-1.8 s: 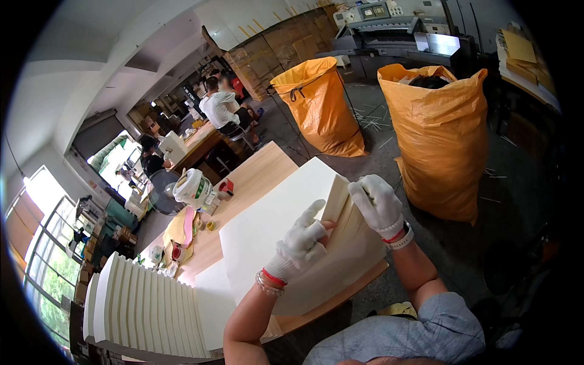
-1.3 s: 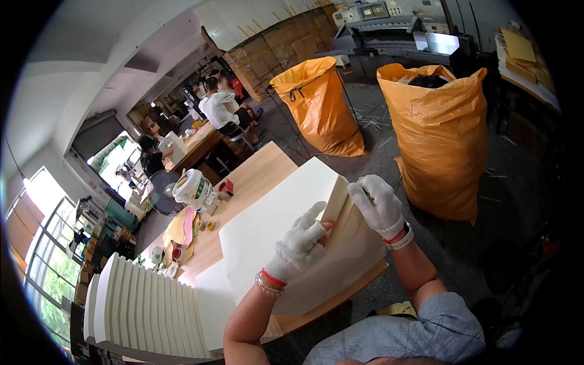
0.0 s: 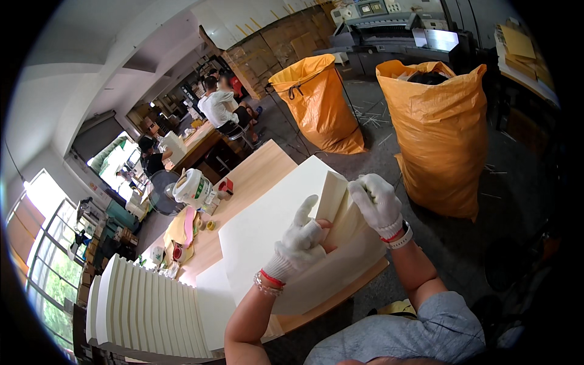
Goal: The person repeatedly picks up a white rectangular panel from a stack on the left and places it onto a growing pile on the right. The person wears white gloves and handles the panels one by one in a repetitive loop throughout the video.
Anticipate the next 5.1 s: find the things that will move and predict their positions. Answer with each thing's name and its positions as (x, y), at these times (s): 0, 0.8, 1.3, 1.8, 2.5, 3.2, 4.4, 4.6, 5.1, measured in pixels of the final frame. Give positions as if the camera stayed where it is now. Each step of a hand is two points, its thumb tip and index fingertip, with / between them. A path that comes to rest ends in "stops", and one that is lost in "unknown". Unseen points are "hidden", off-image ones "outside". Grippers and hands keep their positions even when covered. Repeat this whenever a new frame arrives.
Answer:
batch of white paper sheets: (283, 222) (283, 222) (283, 222) (284, 221) (286, 218) (163, 234) (183, 252) (222, 294) (231, 298)
left hand: (324, 244)/(328, 231) (327, 247)/(328, 227) (321, 244)/(328, 230) (322, 244)/(330, 225) (328, 246)/(330, 223) (148, 266)/(129, 257) (199, 270)/(172, 262) (209, 296)/(195, 287) (210, 316)/(206, 314)
right hand: (352, 185)/(358, 192) (354, 186)/(358, 190) (353, 187)/(359, 191) (354, 188)/(358, 191) (344, 238)/(339, 224) (274, 294)/(266, 281) (244, 315)/(237, 292) (248, 316)/(247, 305) (248, 321)/(256, 305)

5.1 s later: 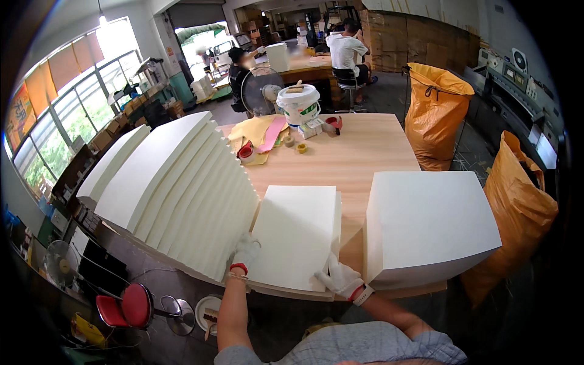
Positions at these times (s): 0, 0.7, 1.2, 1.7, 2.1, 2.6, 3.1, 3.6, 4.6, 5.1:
batch of white paper sheets: (431, 217) (431, 217) (431, 217) (431, 217) (431, 217) (434, 205) stops
left hand: (258, 240)/(250, 234) (248, 287)/(248, 271) (247, 283)/(248, 271) (290, 272)/(283, 253) (455, 262)/(468, 246) (461, 243)/(463, 241) (462, 250)/(468, 232) (465, 247)/(478, 227) stops
right hand: (317, 272)/(329, 258) (321, 301)/(325, 281) (321, 299)/(324, 283) (478, 256)/(481, 247) (494, 231)/(494, 240) (492, 218)/(496, 216) (496, 219)/(496, 215) (500, 218)/(498, 224) stops

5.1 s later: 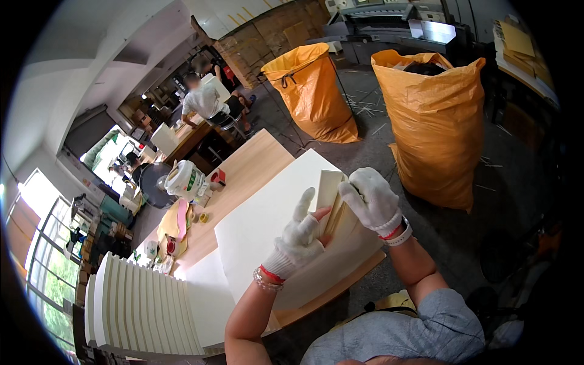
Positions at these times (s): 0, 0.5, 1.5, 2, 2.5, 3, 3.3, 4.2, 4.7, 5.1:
left hand: (328, 239)/(329, 213) (326, 237)/(329, 214) (325, 237)/(330, 212) (330, 239)/(329, 218) (324, 237)/(328, 220) (327, 241)/(328, 224) (325, 235)/(324, 219) (323, 240)/(329, 224) (330, 242)/(327, 221) (317, 237)/(329, 218)

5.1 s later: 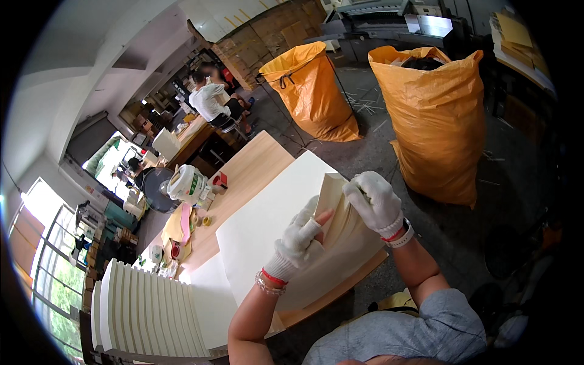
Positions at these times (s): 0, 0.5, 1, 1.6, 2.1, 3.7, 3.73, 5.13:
left hand: (317, 238)/(329, 220) (328, 242)/(324, 223) (327, 242)/(330, 224) (329, 244)/(325, 223) (327, 245)/(325, 224) (326, 243)/(327, 222) (326, 245)/(327, 223) (322, 239)/(328, 216)

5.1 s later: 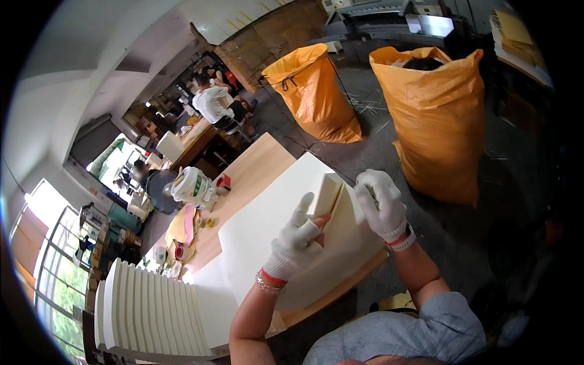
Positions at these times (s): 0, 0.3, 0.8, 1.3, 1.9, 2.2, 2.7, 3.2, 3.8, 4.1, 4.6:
batch of white paper sheets: (282, 222) (282, 221) (158, 240) (168, 266) (164, 263) (215, 298) stops
left hand: (321, 237)/(327, 214) (336, 230)/(334, 208) (157, 261)/(132, 252) (143, 283)/(133, 280) (187, 272)/(164, 262) (220, 331)/(207, 322) (231, 346)/(225, 340) (229, 345)/(224, 340) (218, 346)/(216, 344) (210, 332)/(200, 327) (316, 251)/(318, 240)
right hand: (349, 195)/(353, 191) (345, 232)/(340, 220) (315, 246)/(308, 232) (261, 309)/(252, 300) (241, 312)/(234, 289) (254, 317)/(255, 297) (269, 334)/(262, 320) (267, 333)/(260, 318) (269, 335)/(267, 322) (349, 239)/(347, 239) (329, 210)/(351, 205)

